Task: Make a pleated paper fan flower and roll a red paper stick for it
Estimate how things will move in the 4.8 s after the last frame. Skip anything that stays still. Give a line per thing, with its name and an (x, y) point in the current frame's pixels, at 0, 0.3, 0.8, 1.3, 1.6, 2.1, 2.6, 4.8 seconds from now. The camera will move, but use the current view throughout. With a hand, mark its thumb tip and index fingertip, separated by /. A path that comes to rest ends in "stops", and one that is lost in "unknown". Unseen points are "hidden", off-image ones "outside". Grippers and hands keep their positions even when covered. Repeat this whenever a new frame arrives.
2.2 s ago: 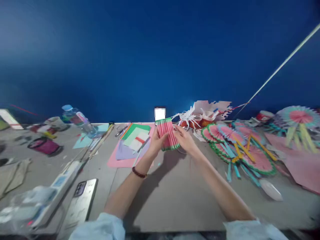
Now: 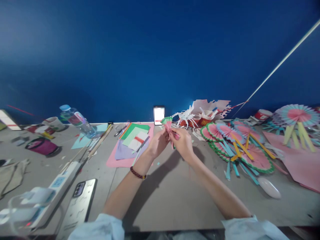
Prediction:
pink and green pleated paper fan: (169, 131) (168, 131) (168, 131) (166, 130) (167, 130) (169, 131) (173, 132) (163, 141)
left hand: (168, 128)/(174, 129) (169, 132)/(169, 130) (171, 135)/(172, 132) (168, 130)/(170, 129) (169, 130)/(169, 130) (169, 132)/(172, 131) (176, 137)/(174, 134) (164, 139)/(166, 142)
right hand: (172, 133)/(169, 130) (171, 133)/(168, 130) (172, 133)/(169, 133) (173, 132)/(170, 132) (173, 133)/(170, 132) (176, 131)/(174, 132) (176, 133)/(176, 135) (185, 141)/(184, 141)

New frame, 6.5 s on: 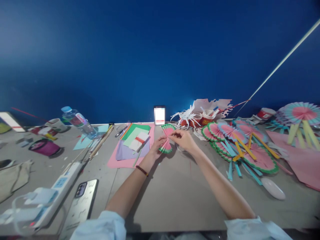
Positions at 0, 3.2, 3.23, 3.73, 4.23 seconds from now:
pink and green pleated paper fan: (167, 139) (173, 149) (174, 150) (177, 155) (170, 147)
thin red thread: (171, 137) (174, 146) (175, 147) (176, 151) (173, 144)
left hand: (168, 139)/(166, 137) (174, 148)/(172, 149) (175, 150)/(173, 151) (178, 155)/(175, 157) (176, 144)/(173, 145)
right hand: (168, 136)/(169, 138) (177, 140)/(180, 141) (177, 143)/(180, 143) (176, 146)/(180, 147) (175, 143)/(175, 144)

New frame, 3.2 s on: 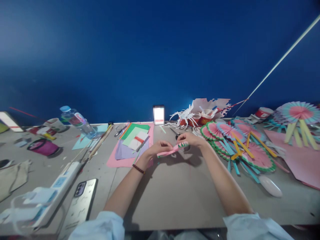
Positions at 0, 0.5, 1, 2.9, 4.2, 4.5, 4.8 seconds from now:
pink and green pleated paper fan: (174, 149) (176, 154) (169, 146) (176, 155) (169, 140) stops
thin red thread: (174, 147) (175, 150) (172, 143) (175, 152) (169, 141) stops
left hand: (174, 149)/(172, 150) (177, 154)/(174, 156) (175, 143)/(173, 144) (175, 155)/(174, 154) (170, 140)/(170, 139) (169, 137)/(169, 140) (170, 137)/(170, 139)
right hand: (177, 142)/(179, 143) (176, 145)/(179, 147) (174, 142)/(174, 144) (177, 146)/(178, 147) (175, 142)/(170, 144) stops

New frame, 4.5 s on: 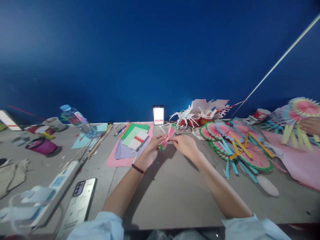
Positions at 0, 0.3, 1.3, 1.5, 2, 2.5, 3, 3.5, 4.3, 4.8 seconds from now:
pink and green pleated paper fan: (167, 138) (168, 139) (165, 137) (165, 137) (165, 136) (167, 137) (163, 135) (167, 138) (176, 147) (177, 155)
thin red thread: (168, 139) (169, 140) (167, 138) (167, 138) (168, 138) (171, 138) (171, 137) (171, 138) (176, 146) (177, 151)
right hand: (174, 141)/(170, 141) (173, 141)/(170, 144) (172, 140)/(168, 141) (173, 139)/(169, 140) (173, 138)/(170, 141) (179, 138)/(176, 141) (178, 138)/(178, 141) (179, 140)/(177, 142) (183, 141)/(181, 144) (179, 142)/(180, 145)

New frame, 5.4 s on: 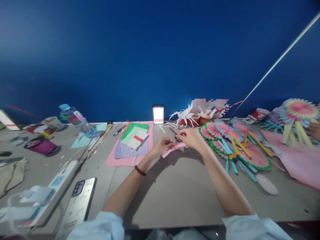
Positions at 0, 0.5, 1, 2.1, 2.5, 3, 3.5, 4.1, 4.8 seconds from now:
pink and green pleated paper fan: (174, 147) (171, 148) (167, 138) (166, 136) (166, 134) (176, 157) (173, 148) (168, 146) (166, 142)
thin red thread: (174, 144) (171, 142) (167, 140) (168, 138) (168, 136) (176, 153) (173, 143) (169, 140) (170, 139)
left hand: (178, 144)/(175, 146) (176, 142)/(175, 144) (169, 136)/(166, 136) (166, 130)/(165, 134) (167, 131)/(166, 134) (180, 153)/(179, 154) (174, 146)/(174, 146) (170, 141)/(170, 140) (171, 137)/(168, 139)
right hand: (178, 136)/(178, 138) (174, 139)/(174, 142) (171, 144)/(167, 146) (171, 140)/(170, 142) (166, 137)/(172, 139) (175, 148)/(176, 148) (172, 138)/(174, 141) (170, 138)/(172, 143) (174, 137)/(174, 140)

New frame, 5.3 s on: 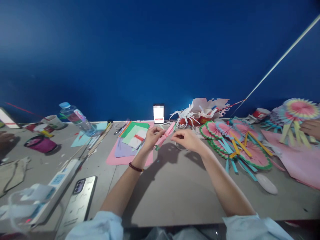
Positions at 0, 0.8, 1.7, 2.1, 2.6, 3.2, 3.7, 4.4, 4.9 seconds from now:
right hand: (171, 138)/(173, 142) (169, 141)/(169, 145) (170, 137)/(170, 141) (171, 136)/(171, 140) (171, 137)/(170, 141) (170, 137)/(167, 138) (168, 134)/(167, 135) stops

